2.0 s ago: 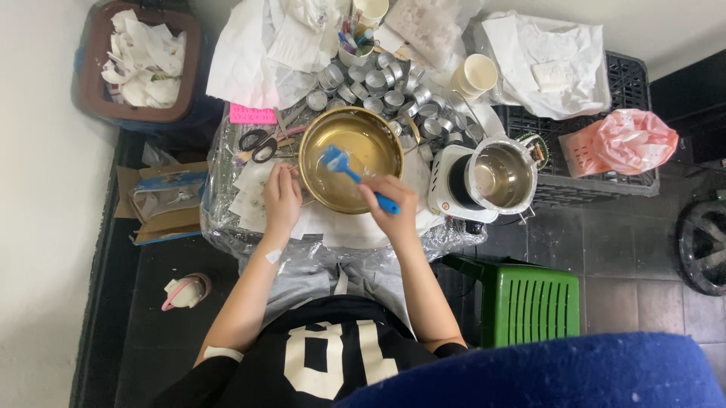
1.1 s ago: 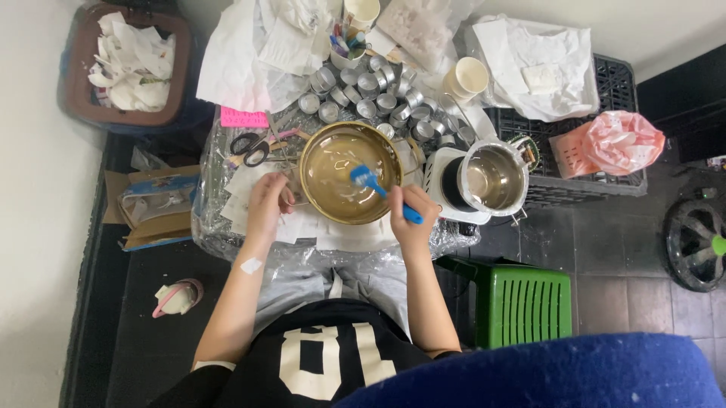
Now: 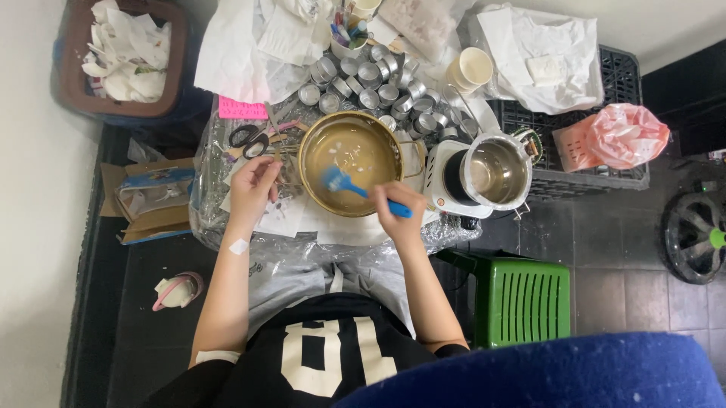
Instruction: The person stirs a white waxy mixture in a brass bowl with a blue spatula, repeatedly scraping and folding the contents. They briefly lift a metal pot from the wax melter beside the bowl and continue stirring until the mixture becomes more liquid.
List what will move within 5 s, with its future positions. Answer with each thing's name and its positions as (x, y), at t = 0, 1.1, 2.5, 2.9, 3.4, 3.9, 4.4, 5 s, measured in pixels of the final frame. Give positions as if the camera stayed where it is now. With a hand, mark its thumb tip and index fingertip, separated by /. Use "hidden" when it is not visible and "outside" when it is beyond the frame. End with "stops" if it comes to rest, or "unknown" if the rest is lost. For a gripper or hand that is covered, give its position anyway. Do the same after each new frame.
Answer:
blue spatula: (364, 193) (384, 187) (378, 177) (379, 195) (381, 184) (385, 163) (362, 208) (371, 157)
right hand: (377, 187)/(373, 193) (395, 177)/(386, 190) (395, 175)/(389, 187) (395, 183)/(387, 200) (395, 177)/(386, 189) (382, 167)/(394, 162) (365, 216)/(372, 210) (371, 167)/(377, 158)

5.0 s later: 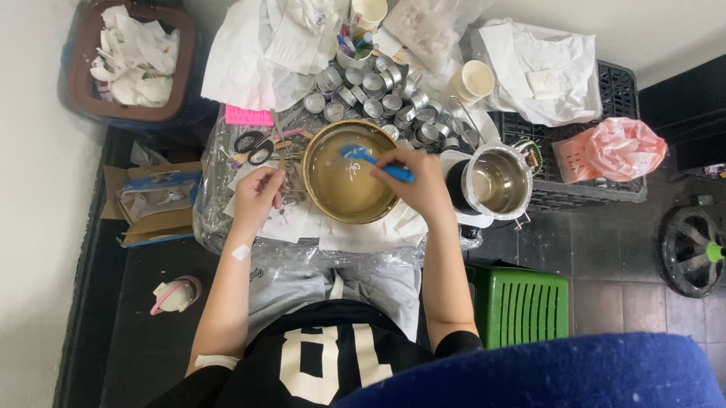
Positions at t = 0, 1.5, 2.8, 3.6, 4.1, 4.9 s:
blue spatula: (375, 162) (365, 151) (369, 184) (376, 187) (395, 191) (391, 192)
right hand: (374, 172)/(381, 163) (365, 142)/(368, 145) (376, 183)/(379, 182) (388, 180)/(387, 186) (412, 171)/(405, 188) (403, 174)/(399, 190)

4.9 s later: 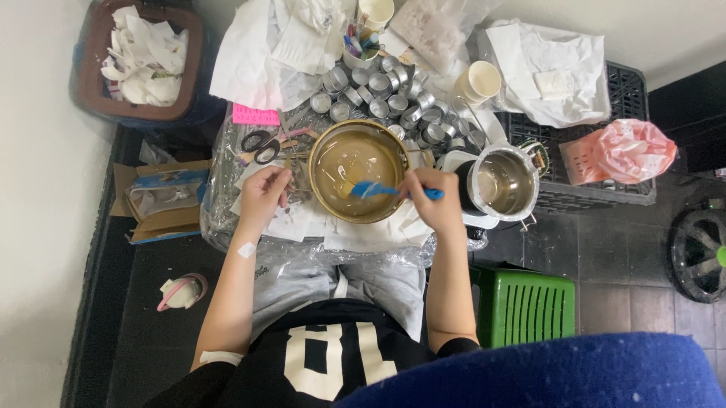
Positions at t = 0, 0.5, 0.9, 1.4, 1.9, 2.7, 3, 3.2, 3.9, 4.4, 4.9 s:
blue spatula: (396, 192) (388, 166) (380, 171) (385, 193) (386, 171) (372, 182) (373, 178) (391, 185) (386, 177) (372, 188) (387, 174)
right hand: (407, 173)/(403, 189) (397, 164)/(393, 168) (388, 171)/(387, 177) (399, 179)/(395, 193) (396, 169)/(391, 175) (384, 179)/(380, 185) (385, 177)/(382, 186) (407, 170)/(399, 185) (400, 166)/(392, 177) (385, 178)/(382, 191) (399, 164)/(393, 177)

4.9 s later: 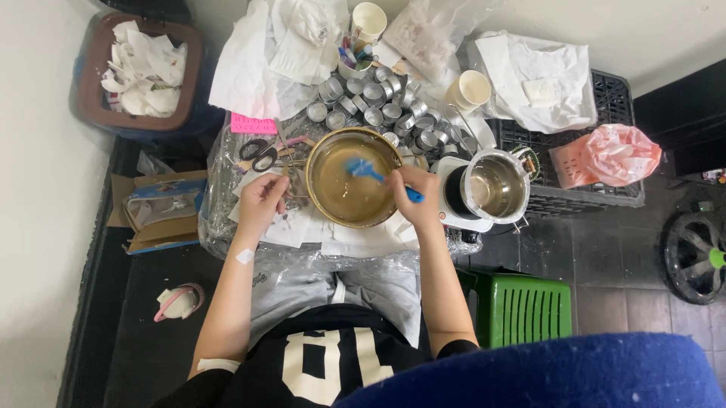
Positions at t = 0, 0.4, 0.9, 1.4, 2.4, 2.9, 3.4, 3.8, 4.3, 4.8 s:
blue spatula: (383, 180) (387, 176) (393, 197) (401, 210) (359, 205) (371, 209) (380, 209) (381, 187) (361, 188) (364, 190)
right hand: (395, 171)/(390, 184) (395, 173)/(391, 181) (405, 186)/(400, 199) (406, 197)/(406, 215) (362, 202)/(366, 212) (373, 199)/(375, 211) (383, 194)/(387, 211) (382, 183)/(384, 195) (362, 196)/(362, 198) (365, 199)/(366, 201)

